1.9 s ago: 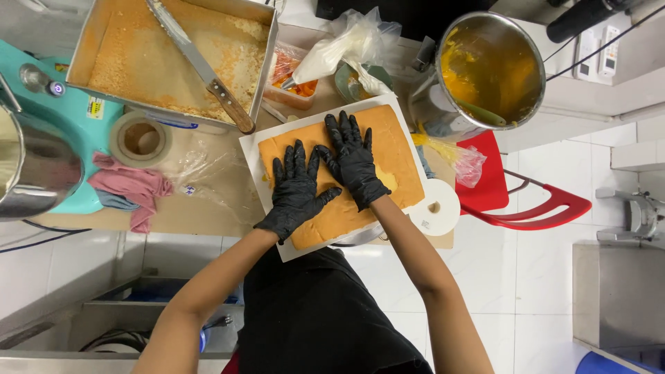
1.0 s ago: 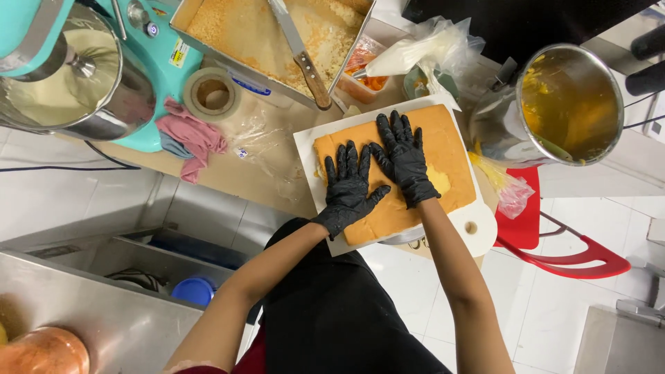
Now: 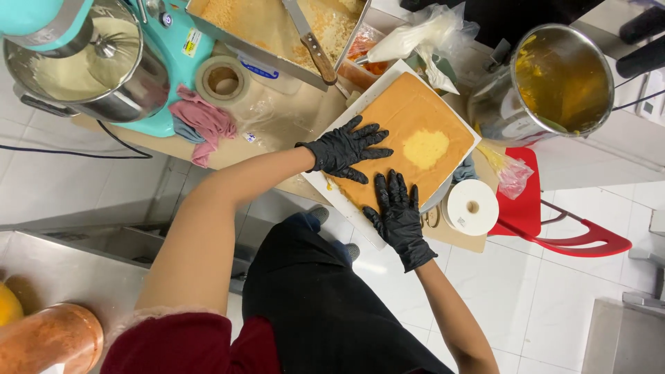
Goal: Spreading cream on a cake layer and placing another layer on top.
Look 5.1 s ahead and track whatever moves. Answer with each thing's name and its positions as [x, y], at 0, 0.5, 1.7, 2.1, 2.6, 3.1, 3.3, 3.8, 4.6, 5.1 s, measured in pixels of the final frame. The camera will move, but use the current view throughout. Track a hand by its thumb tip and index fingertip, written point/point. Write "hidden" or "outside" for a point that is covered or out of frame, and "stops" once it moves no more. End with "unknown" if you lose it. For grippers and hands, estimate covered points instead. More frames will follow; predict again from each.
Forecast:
rectangular sponge cake on white board: [395, 149] [397, 151] [404, 159] [404, 160] [402, 160] [404, 157] [407, 155] [405, 159] [395, 159] [394, 158]
left hand: [364, 184]/[389, 153] [362, 188]/[388, 152] [403, 166]/[404, 117] [406, 170]/[406, 121] [421, 137]/[429, 99] [418, 160]/[430, 118] [387, 211]/[401, 171] [382, 208]/[388, 167] [327, 187]/[332, 172] [328, 188]/[331, 172]
right hand: [366, 209]/[380, 176] [408, 189]/[410, 168] [409, 165]/[441, 146] [411, 169]/[441, 148] [423, 133]/[449, 115] [450, 140]/[462, 123] [419, 184]/[444, 160] [415, 199]/[437, 175] [420, 196]/[445, 184] [418, 194]/[445, 183]

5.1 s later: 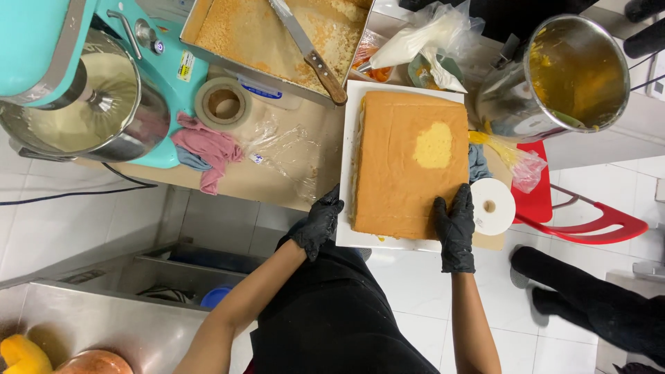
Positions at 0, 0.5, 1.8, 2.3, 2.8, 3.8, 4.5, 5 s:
long icing spatula with wooden handle: [306, 46] [306, 46] [301, 38] [339, 49] [430, 137] [440, 213] [436, 146] [438, 162]
left hand: [345, 203]/[346, 185] [344, 203]/[345, 186] [363, 222]/[367, 208] [356, 209]/[356, 190] [359, 214]/[350, 181] [352, 194]/[347, 163] stops
right hand: [439, 200]/[466, 187] [438, 198]/[466, 185] [310, 51]/[315, 38] [356, 74]/[347, 55] [400, 154]/[392, 141] [414, 228]/[413, 224] [397, 160]/[409, 165] [398, 174]/[402, 170]

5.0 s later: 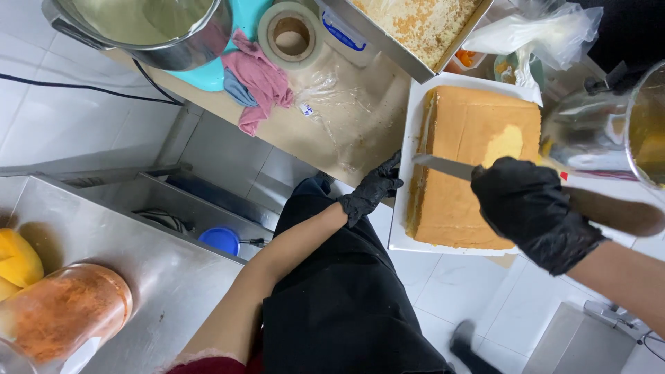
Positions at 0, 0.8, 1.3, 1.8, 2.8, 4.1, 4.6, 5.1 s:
long icing spatula with wooden handle: [514, 184] [519, 156] [501, 241] [529, 162] [488, 196] [514, 182] [507, 182] [505, 210]
left hand: [400, 185]/[402, 153] [400, 183]/[403, 151] [402, 178]/[404, 149] [401, 176]/[403, 150] [371, 176]/[399, 196] [393, 184]/[397, 162] stops
right hand: [482, 185]/[487, 182] [482, 149]/[492, 154] [464, 235]/[474, 238] [502, 166]/[501, 153] [453, 196]/[470, 197] [471, 178]/[490, 181] [466, 182]/[475, 179] [463, 212]/[472, 212]

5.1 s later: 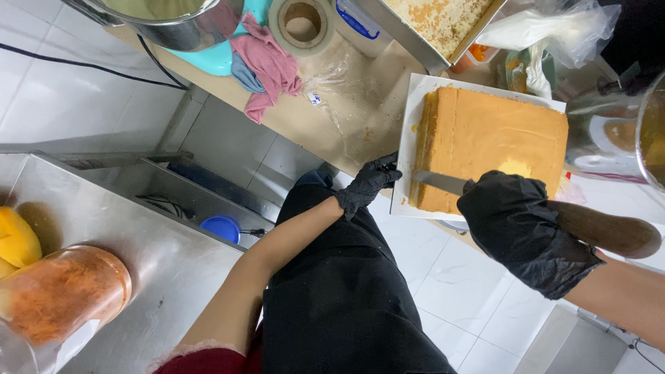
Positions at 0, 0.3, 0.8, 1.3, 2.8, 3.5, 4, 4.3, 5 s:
rectangular sponge cake on white board: [490, 153] [490, 154] [488, 153] [490, 154] [490, 152] [490, 157] [488, 169] [494, 173] [494, 166]
long icing spatula with wooden handle: [514, 205] [525, 170] [518, 156] [501, 152] [505, 207] [500, 175] [525, 193] [542, 212] [523, 229]
round metal cake turntable: [461, 225] [463, 226] [463, 224] [463, 226] hidden [430, 212] [416, 193] [415, 173] [426, 140]
left hand: [399, 175]/[404, 154] [399, 176]/[403, 155] [399, 175]/[403, 153] [399, 175]/[402, 153] [399, 160]/[404, 142] [419, 209]/[421, 187] [422, 181]/[419, 173] [416, 168]/[418, 159] [400, 203]/[410, 186]
right hand: [471, 205]/[480, 205] [484, 174]/[486, 169] [481, 160]/[482, 150] [477, 164]/[482, 160] [470, 208]/[472, 204] [462, 174]/[472, 177] [490, 189]/[497, 194] [505, 220]/[499, 208] [482, 223]/[487, 224]

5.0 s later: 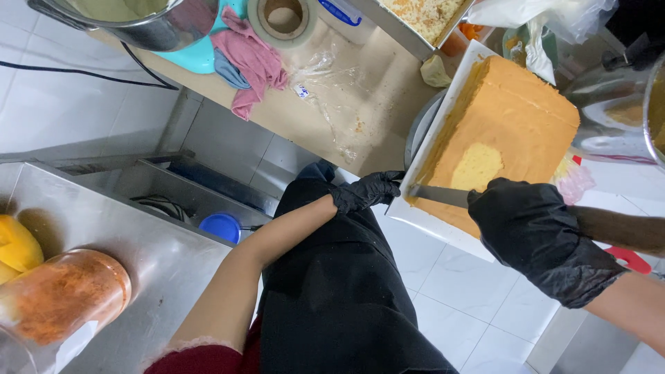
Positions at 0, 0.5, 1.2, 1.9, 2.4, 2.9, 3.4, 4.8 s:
rectangular sponge cake on white board: [492, 149] [492, 148] [491, 151] [485, 160] [481, 159] [482, 158] [485, 155] [488, 155]
long icing spatula with wooden handle: [519, 211] [520, 215] [530, 185] [495, 192] [511, 195] [505, 209] [503, 200] [504, 201]
round metal cake turntable: [421, 127] [420, 126] [421, 124] [466, 90] [476, 89] [488, 90] stops
left hand: [397, 192]/[407, 175] [398, 191]/[406, 175] [396, 185]/[405, 169] [400, 211]/[406, 211] [381, 202]/[389, 193] [378, 188]/[387, 178] [380, 188]/[388, 178] [384, 194]/[391, 185]
right hand: [477, 207]/[483, 207] [471, 218]/[478, 219] [495, 185]/[492, 172] [464, 187]/[471, 190] [469, 198]/[468, 192] [466, 225]/[459, 217] [464, 207]/[467, 207] [457, 197]/[466, 199]

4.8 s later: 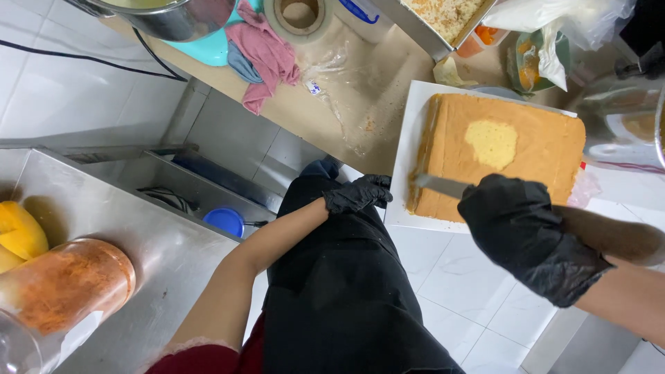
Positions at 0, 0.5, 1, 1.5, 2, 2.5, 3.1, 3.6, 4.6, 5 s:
rectangular sponge cake on white board: [498, 161] [490, 159] [487, 158] [486, 157] [485, 158] [473, 167] [463, 160] [457, 166] [504, 170] [498, 166]
long icing spatula with wooden handle: [514, 209] [516, 201] [506, 201] [507, 155] [530, 207] [462, 234] [460, 250] [463, 299] [474, 268] [452, 269]
round metal cake turntable: [499, 91] hidden hidden hidden hidden hidden hidden [503, 111] [501, 104] [467, 106]
left hand: [390, 196]/[397, 187] [377, 164]/[384, 162] [360, 137]/[377, 140] [369, 147]/[397, 158] [365, 138]/[398, 152] [373, 154]/[398, 173] [362, 153]/[386, 173] [343, 124]/[362, 142] [434, 214]/[439, 191] [451, 220]/[486, 189]
right hand: [466, 203]/[475, 205] [480, 208]/[477, 193] [464, 204]/[474, 205] [468, 156]/[480, 158] [530, 214]/[545, 225] [455, 260]/[455, 257] [464, 265]/[456, 248] [461, 317]/[451, 302] [471, 281]/[470, 266] [451, 280]/[448, 264]

